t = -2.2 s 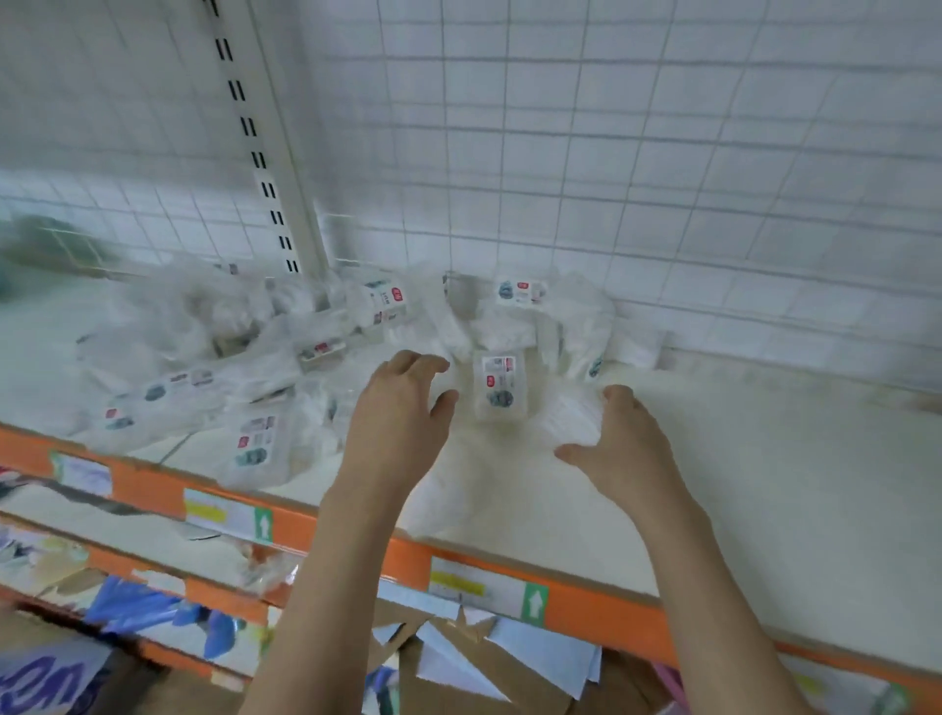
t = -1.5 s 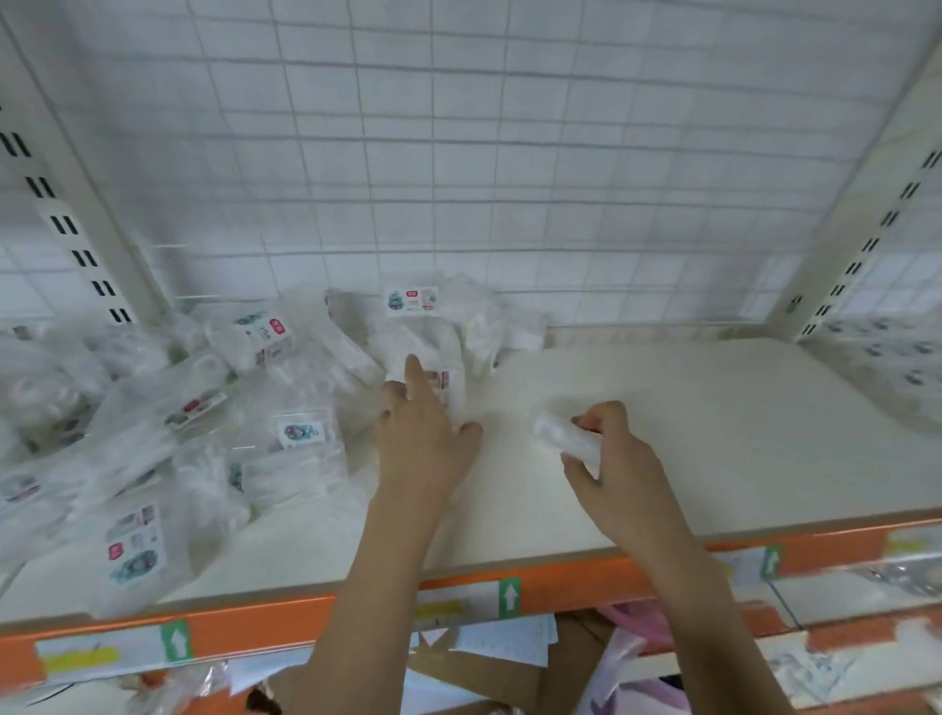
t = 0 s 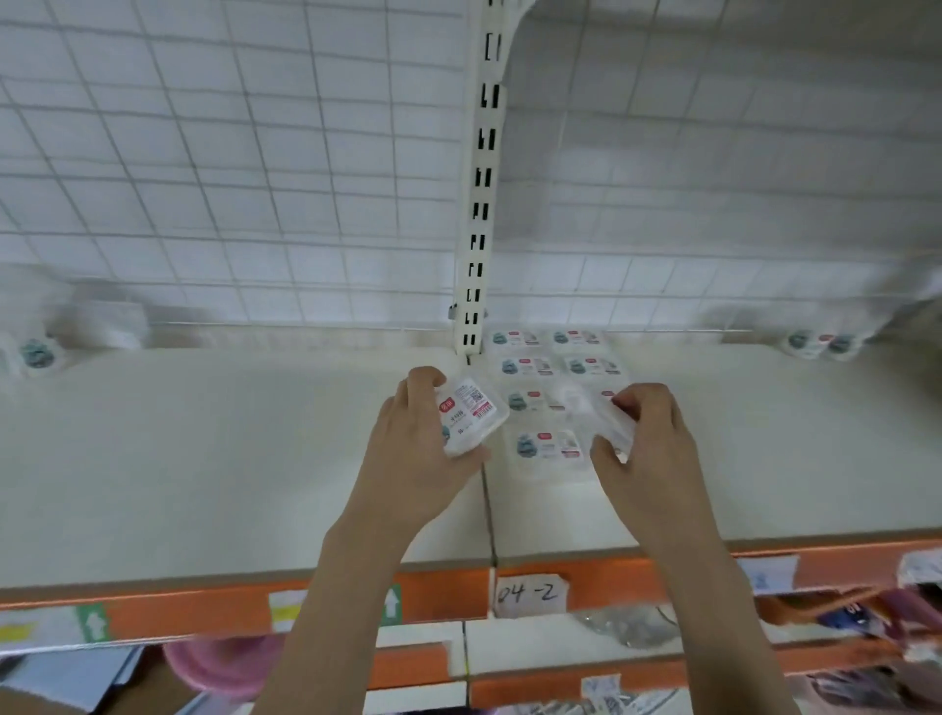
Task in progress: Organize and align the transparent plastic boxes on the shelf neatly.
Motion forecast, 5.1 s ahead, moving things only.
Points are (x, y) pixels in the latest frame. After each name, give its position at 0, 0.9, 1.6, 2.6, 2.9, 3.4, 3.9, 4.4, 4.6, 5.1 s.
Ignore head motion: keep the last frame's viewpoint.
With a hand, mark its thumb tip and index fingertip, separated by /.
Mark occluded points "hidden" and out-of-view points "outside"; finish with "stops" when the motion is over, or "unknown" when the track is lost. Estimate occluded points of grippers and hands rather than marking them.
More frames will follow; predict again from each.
clear plastic floss box: (468, 413) (578, 510) (579, 509) hidden hidden hidden hidden hidden hidden (567, 503)
clear plastic floss box: (603, 417) (642, 500) (645, 496) hidden hidden hidden hidden hidden hidden (655, 499)
clear plastic floss box: (112, 324) (112, 324) (112, 324) (112, 324) (112, 324) (123, 317) (155, 359) (163, 377) (201, 377) (454, 417)
small clear toothpick bottle: (4, 297) (4, 297) (4, 297) (4, 297) (4, 297) (4, 297) (28, 293) (23, 308) (43, 338) (331, 415)
left hand: (485, 447)/(447, 380) (560, 530)/(569, 478) (581, 523)/(581, 471) outside outside outside (29, 288)/(34, 259) (12, 345)/(9, 272) (49, 354)/(38, 297) (348, 428)/(327, 361)
right hand: (601, 444)/(612, 404) (639, 538)/(638, 503) (661, 525)/(627, 496) (11, 430)/(24, 399) (57, 339)/(68, 293) (100, 332)/(99, 302) (132, 363)/(142, 326) (124, 381)/(131, 353) (169, 388)/(165, 362) (436, 439)/(442, 391)

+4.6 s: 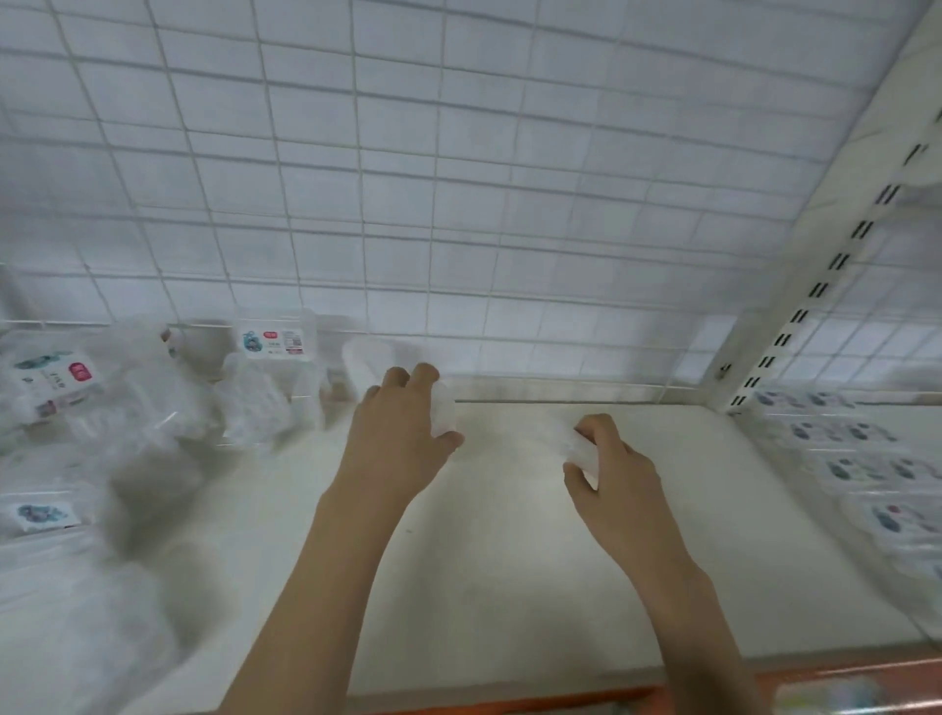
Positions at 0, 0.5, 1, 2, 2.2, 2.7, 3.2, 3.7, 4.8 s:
clear plastic floss box: (578, 448) (866, 499) outside outside (903, 409) (887, 403) stops
small clear toothpick bottle: (437, 407) (752, 496) (876, 477) outside outside outside outside outside outside
left hand: (463, 426)/(437, 367) (784, 510)/(741, 441) (899, 492)/(855, 422) outside outside outside/(934, 382) outside outside outside
right hand: (571, 461)/(574, 437) (872, 524)/(875, 476) outside outside (933, 453)/(910, 425) (921, 424)/(882, 404) outside outside outside

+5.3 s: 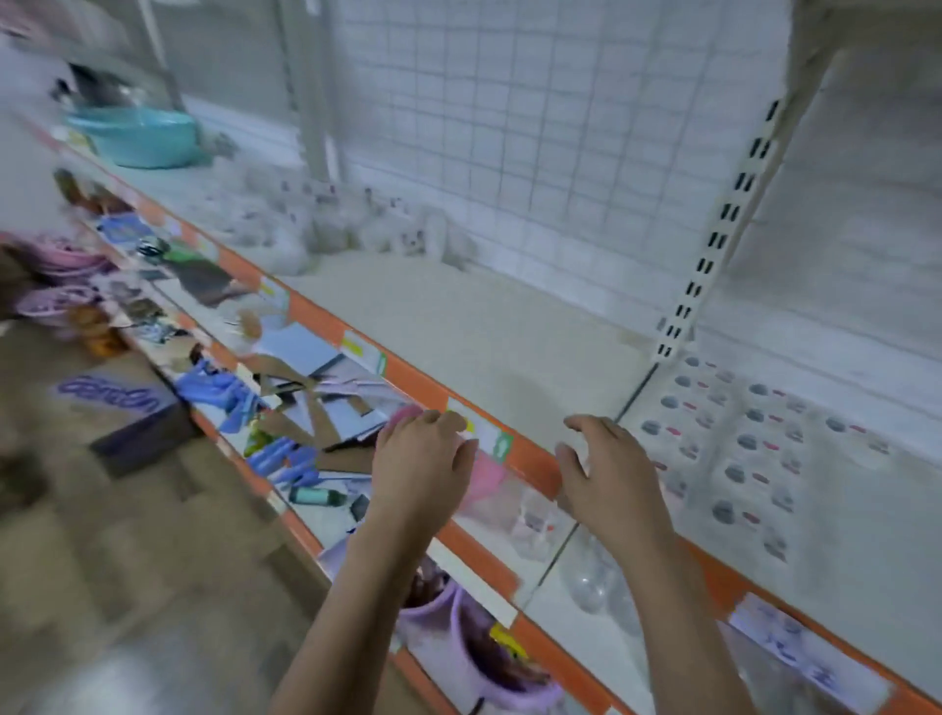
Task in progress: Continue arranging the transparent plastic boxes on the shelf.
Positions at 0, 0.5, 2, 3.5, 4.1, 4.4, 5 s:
clear plastic floss box: hidden hidden (250, 195) (459, 269) (794, 451) (791, 440) outside
clear plastic floss box: (287, 257) (287, 257) (332, 264) (557, 346) (927, 547) (936, 544) outside
left hand: (470, 428)/(466, 422) (257, 330)/(258, 328) (281, 238)/(284, 194) (473, 310)/(490, 295) (729, 468)/(786, 444) (736, 470)/(752, 435) (856, 509)/(909, 493)
right hand: (563, 437)/(565, 411) (331, 319)/(335, 304) (320, 279)/(355, 269) (558, 373)/(579, 339) (912, 585)/outside (932, 584)/outside outside

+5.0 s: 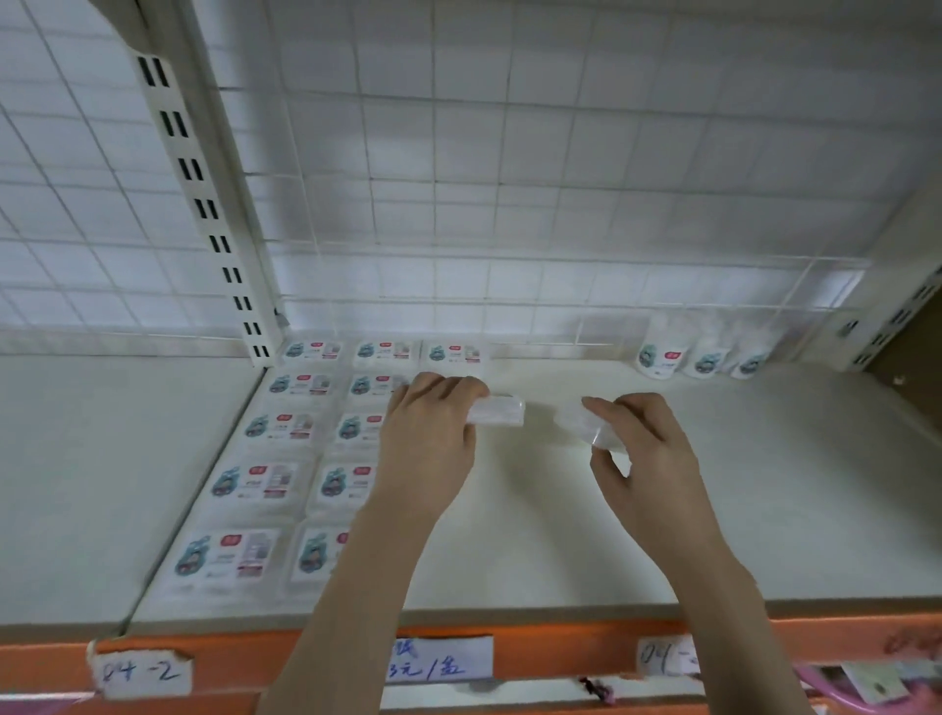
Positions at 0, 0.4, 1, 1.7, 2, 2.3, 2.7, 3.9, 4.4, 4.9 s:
clear plastic floss box: (490, 411) (468, 410) (461, 393) (456, 390) stops
clear plastic floss box: (589, 426) (555, 384) (523, 366) (523, 355) stops
left hand: (455, 447)/(479, 412) (471, 462)/(469, 418) (475, 423)/(465, 374) (290, 453)/(287, 402) outside outside outside outside outside outside
right hand: (605, 452)/(586, 401) (563, 410)/(548, 379) (558, 415)/(520, 371) (406, 387)/(392, 354) outside outside outside outside outside outside

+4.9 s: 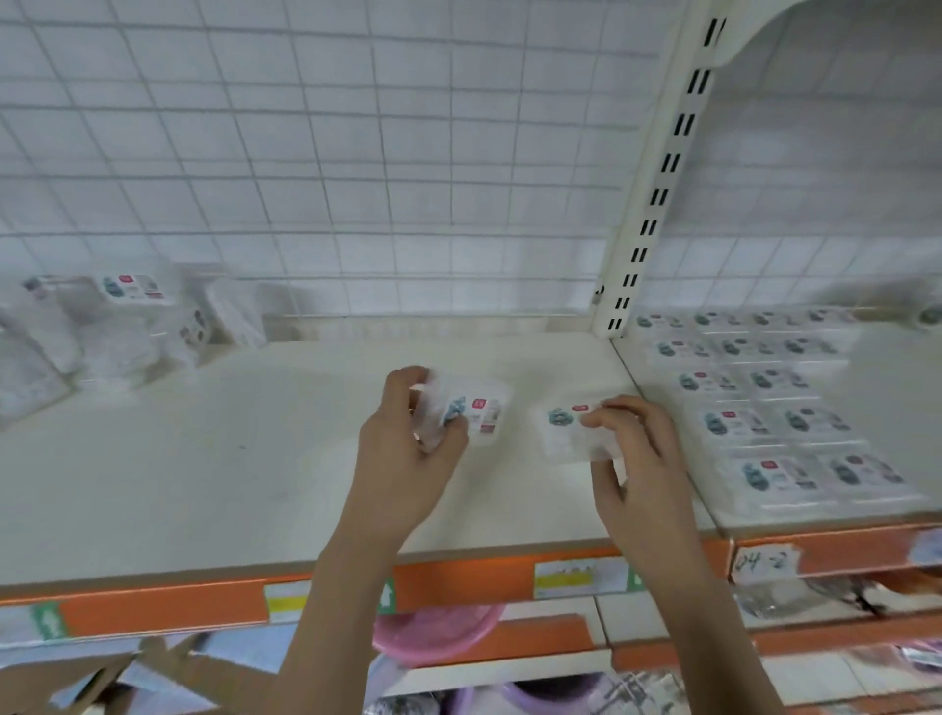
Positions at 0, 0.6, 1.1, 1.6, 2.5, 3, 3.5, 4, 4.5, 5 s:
clear plastic floss box: (465, 411) (689, 368) (920, 389) (855, 389) hidden hidden hidden hidden hidden hidden
clear plastic floss box: (578, 427) (779, 393) outside (878, 357) (860, 345) stops
clear plastic floss box: (185, 333) (185, 333) (185, 333) (185, 333) (185, 333) (185, 333) (185, 333) (176, 337) (207, 371) (192, 374)
left hand: (464, 416)/(441, 372) (681, 401)/(674, 301) (935, 406)/(893, 332) (869, 394)/(835, 364) (814, 389)/(779, 340) (275, 611)/(252, 560) outside outside (23, 336)/(73, 284) (38, 342)/(39, 303)
right hand: (604, 453)/(581, 416) (796, 421)/(805, 376) outside (896, 382)/(882, 357) (855, 367)/(834, 343) (446, 520)/(430, 482) (164, 453)/(163, 413) (159, 364)/(153, 326) (188, 390)/(179, 353) (175, 400)/(168, 359)

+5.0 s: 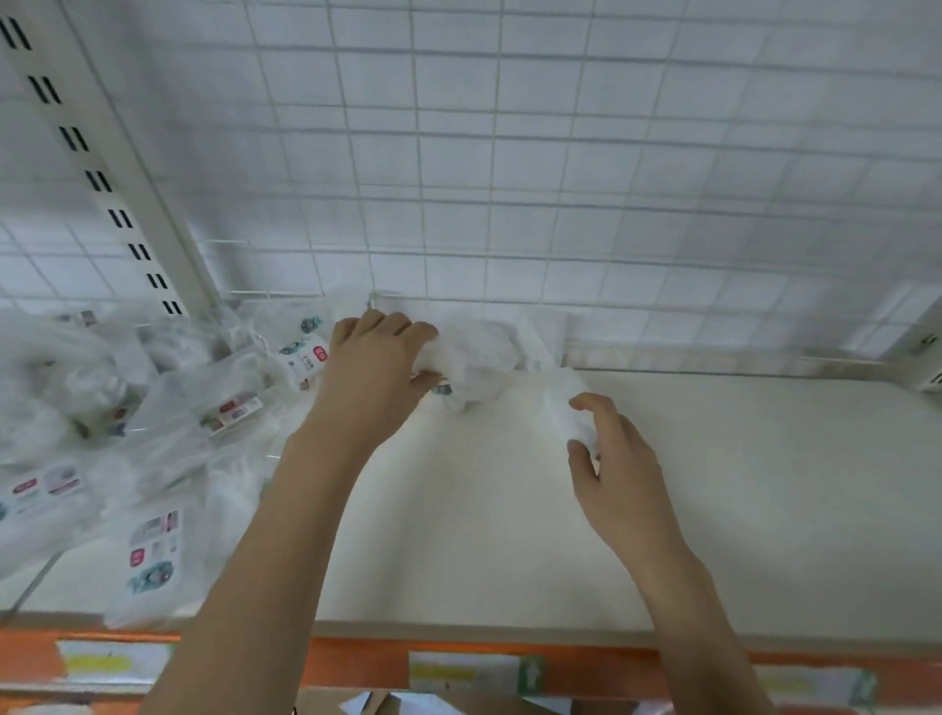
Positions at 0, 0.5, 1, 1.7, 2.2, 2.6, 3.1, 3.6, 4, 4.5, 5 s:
clear plastic floss box: (419, 358) (843, 489) outside outside outside outside outside hidden hidden hidden hidden
clear plastic floss box: (574, 413) (923, 493) outside outside outside outside outside hidden hidden hidden hidden
clear plastic floss box: (542, 341) (542, 341) (542, 341) (542, 341) (542, 341) (542, 341) (542, 341) (542, 341) (542, 341) (543, 332) (609, 392)
clear plastic floss box: (478, 346) (478, 346) (478, 346) (478, 346) (478, 346) (478, 346) (478, 346) (478, 346) (478, 346) (478, 346) (501, 363)
left hand: (435, 371)/(431, 331) (849, 473)/(839, 423) outside outside outside outside outside outside/(925, 640) outside (426, 556)/(401, 524) (519, 383)/(499, 332)
right hand: (574, 441)/(567, 399) outside outside outside outside outside outside outside (720, 541)/(688, 490) (546, 375)/(532, 338) (614, 415)/(616, 391)

